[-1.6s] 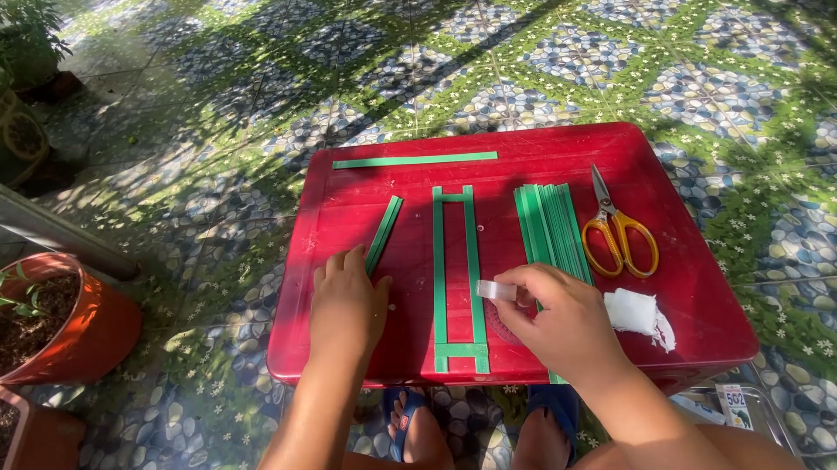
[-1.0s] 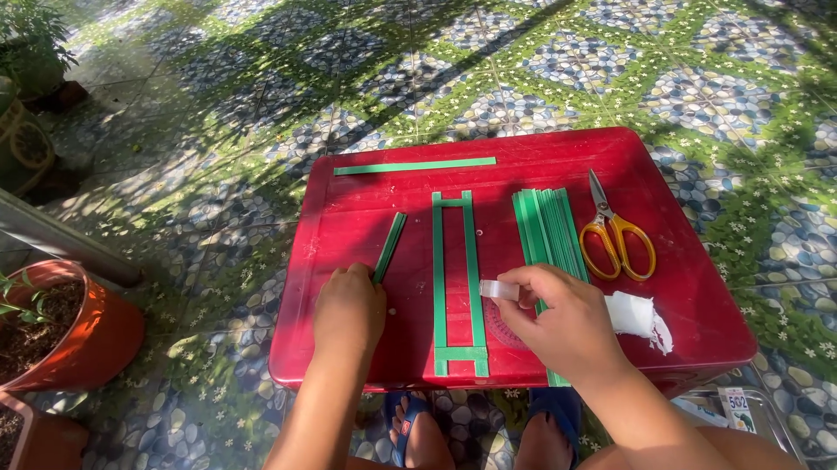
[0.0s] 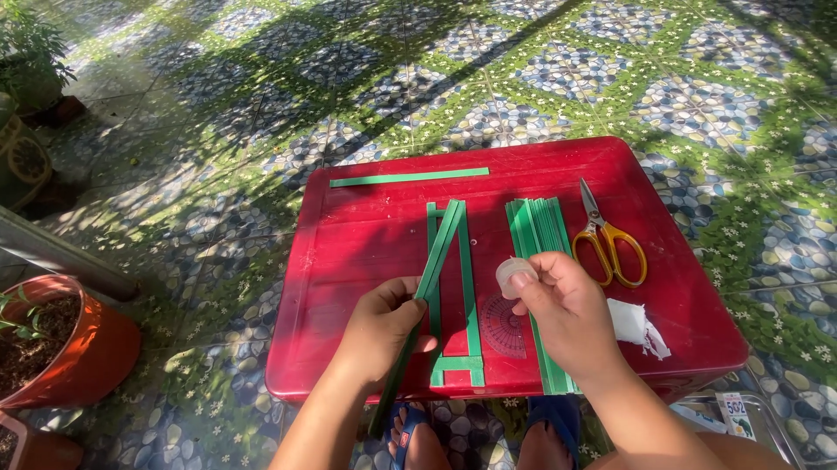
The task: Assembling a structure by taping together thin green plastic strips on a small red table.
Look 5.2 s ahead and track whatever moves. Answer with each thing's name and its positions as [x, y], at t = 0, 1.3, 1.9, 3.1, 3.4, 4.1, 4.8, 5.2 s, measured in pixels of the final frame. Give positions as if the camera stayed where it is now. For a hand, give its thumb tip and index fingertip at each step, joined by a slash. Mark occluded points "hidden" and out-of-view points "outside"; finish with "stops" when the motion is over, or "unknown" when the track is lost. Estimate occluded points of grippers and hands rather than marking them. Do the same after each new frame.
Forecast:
small bundle of green plastic strips: [421, 300] [461, 330] [459, 325] [458, 323] [461, 324] [463, 324] [470, 330] [470, 332]
roll of clear tape: [515, 277] [503, 294] [496, 299] [500, 298] [518, 279] [514, 281] [502, 299] [494, 299]
left hand: [425, 307]/[434, 294] [451, 306]/[482, 307] [460, 316]/[463, 341] [470, 320]/[472, 341] [474, 322]/[475, 345] [480, 326]/[469, 350] [479, 331]/[476, 354] [479, 331]/[506, 348]
right hand: [518, 275]/[514, 280] [506, 291]/[498, 293] [498, 302]/[488, 294] [502, 301]/[491, 288] [524, 279]/[510, 273] [521, 283]/[508, 274] [508, 297]/[494, 293] [493, 295]/[482, 295]

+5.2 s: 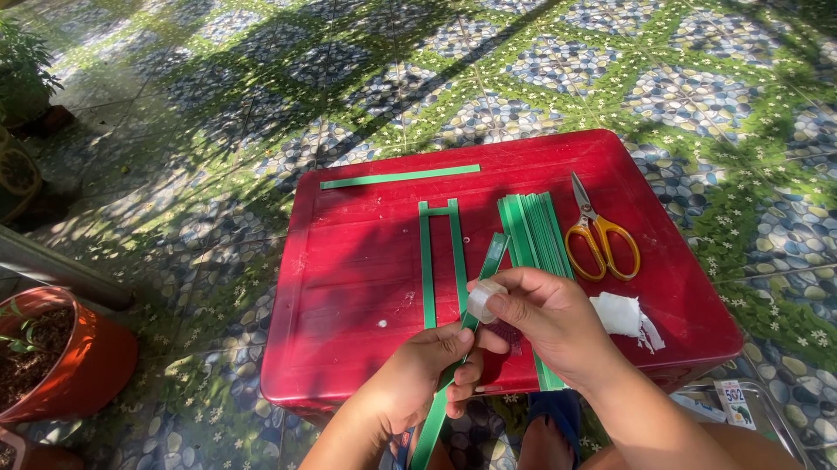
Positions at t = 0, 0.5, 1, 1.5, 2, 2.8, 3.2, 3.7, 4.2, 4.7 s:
small bundle of green plastic strips: [464, 334] [462, 332] [461, 331] [467, 350] [458, 352] [446, 347] [444, 352] [426, 345] stops
roll of clear tape: [487, 300] [488, 298] [500, 291] [485, 304] [474, 315] [491, 287] [492, 287] [484, 302] [481, 308] [480, 310]
left hand: [473, 333]/[501, 350] [476, 327]/[495, 350] [472, 328]/[475, 359] [469, 320]/[502, 343] [457, 304]/[482, 340] [442, 296]/[467, 330] [444, 299]/[458, 337] [456, 303]/[454, 319] [457, 304]/[453, 323] [456, 305]/[450, 326]
right hand: [485, 297]/[475, 297] [489, 293]/[478, 294] [507, 293]/[493, 272] [490, 307]/[480, 298] [480, 317]/[471, 306] [492, 293]/[489, 283] [491, 297]/[495, 284] [486, 311]/[491, 297] [480, 314]/[486, 302] [483, 315]/[489, 311]

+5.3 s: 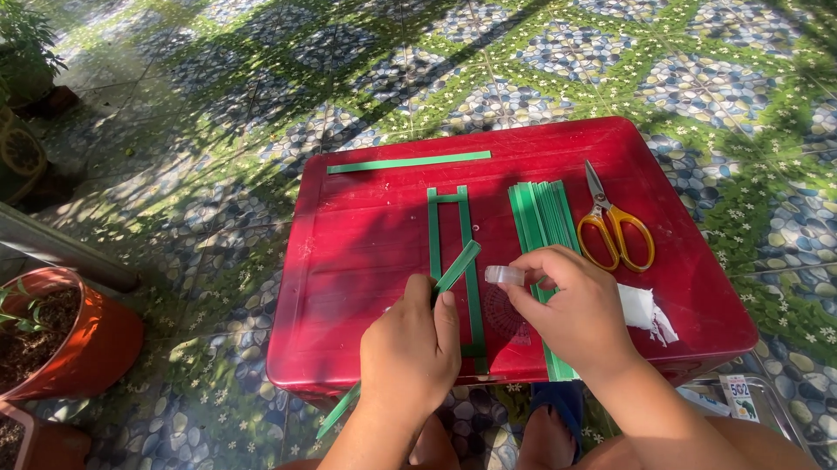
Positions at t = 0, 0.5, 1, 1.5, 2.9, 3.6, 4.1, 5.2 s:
small bundle of green plastic strips: [408, 324] [407, 322] [440, 324] [451, 322] [449, 325] [450, 328] [446, 334] [434, 327]
roll of clear tape: [505, 275] [504, 274] [499, 278] [496, 285] hidden hidden hidden [508, 301]
left hand: [445, 295]/[433, 315] [438, 289]/[431, 311] [446, 292]/[452, 333] [462, 296]/[455, 338] [467, 295]/[458, 342] [473, 305]/[451, 346] [465, 300]/[455, 347] [473, 311]/[446, 335]
right hand: [507, 285]/[509, 272] [500, 284]/[507, 272] [494, 288]/[508, 277] [491, 295]/[504, 286] [489, 296]/[477, 282] [487, 296]/[478, 285] [482, 296]/[476, 287] [528, 260]/[502, 265]

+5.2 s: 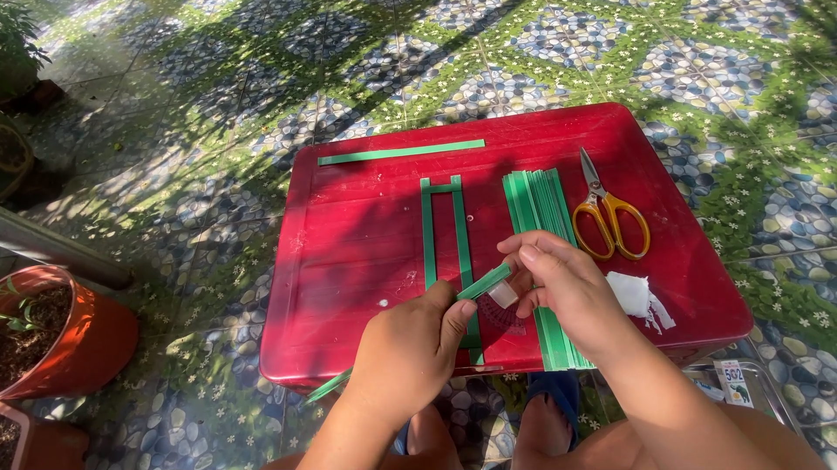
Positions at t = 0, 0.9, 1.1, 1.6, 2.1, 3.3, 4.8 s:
small bundle of green plastic strips: [429, 320] [445, 323] [450, 322] [443, 331] [425, 341] [438, 335] [444, 311]
roll of clear tape: [504, 292] [498, 288] [494, 284] [494, 281] [496, 282] [489, 280] [514, 254]
left hand: [468, 303]/[442, 328] [464, 297]/[448, 341] [469, 301]/[454, 344] [477, 311]/[481, 343] [483, 316]/[472, 344] [476, 314]/[466, 347] [458, 290]/[465, 330]
right hand: [524, 251]/[498, 255] [512, 288]/[482, 263] [511, 291]/[492, 272] [522, 295]/[494, 283] [498, 281]/[485, 290] [495, 316]/[478, 275] [529, 252]/[503, 248]

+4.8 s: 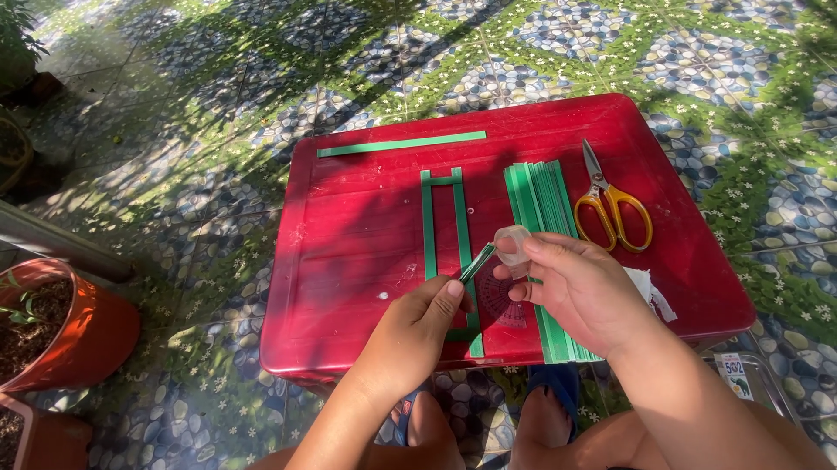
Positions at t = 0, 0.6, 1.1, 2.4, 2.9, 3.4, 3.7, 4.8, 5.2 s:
small bundle of green plastic strips: [442, 303] [448, 311] [434, 304] [311, 263] [322, 246] [278, 240] [275, 236] [293, 214] [293, 216]
roll of clear tape: [513, 245] [497, 263] [503, 249] [279, 174] [300, 197] [251, 161] [264, 144] [210, 142] [205, 154]
left hand: [456, 281]/[463, 321] [452, 282]/[470, 322] [439, 279]/[449, 320] [290, 270]/[340, 293] [321, 229]/[339, 249] [248, 251]/[313, 221] [247, 249]/[301, 201] [274, 228]/[293, 211] [277, 224]/[295, 227]
right hand: [528, 243]/[503, 239] [497, 279]/[483, 274] [506, 268]/[487, 262] [286, 206]/[290, 199] [301, 218]/[323, 233] [253, 202]/[252, 182] [275, 183]/[267, 180] [215, 193]/[222, 179] [196, 199]/[214, 166]

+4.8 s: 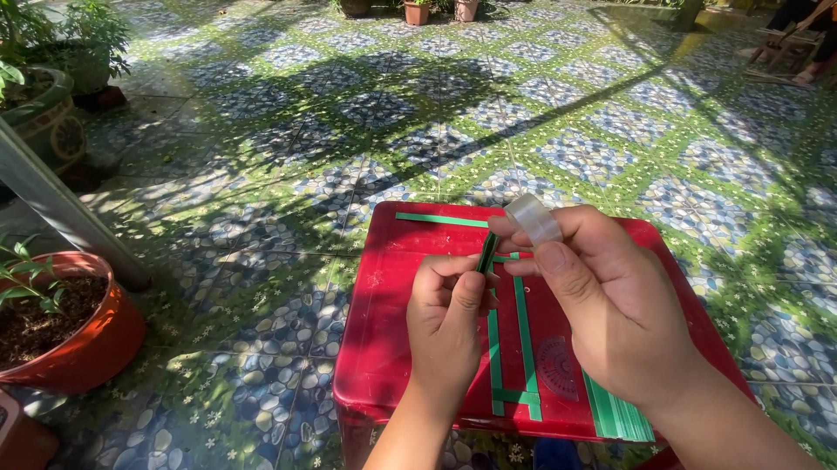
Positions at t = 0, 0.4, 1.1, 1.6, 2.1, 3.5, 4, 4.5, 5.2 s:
small bundle of green plastic strips: [483, 268] [483, 269] [485, 272] [485, 275] [481, 276] [465, 284] stops
roll of clear tape: [534, 221] [530, 227] [524, 244] [520, 247] [523, 258] [519, 286] [527, 283] [545, 279] [531, 287]
left hand: [472, 275]/[476, 265] [477, 273]/[474, 277] [473, 277]/[480, 244] [477, 275]/[508, 286] [471, 277]/[504, 287] [482, 291]/[483, 299] [485, 288]/[486, 304] [492, 287]/[495, 279] [493, 278]/[487, 302]
right hand: [544, 250]/[515, 240] [542, 252]/[507, 231] [543, 266]/[516, 252] [542, 274]/[516, 250] [522, 281]/[505, 280] [520, 312]/[520, 316] [530, 304]/[535, 304] [541, 301]/[529, 295] [531, 310]/[528, 314]

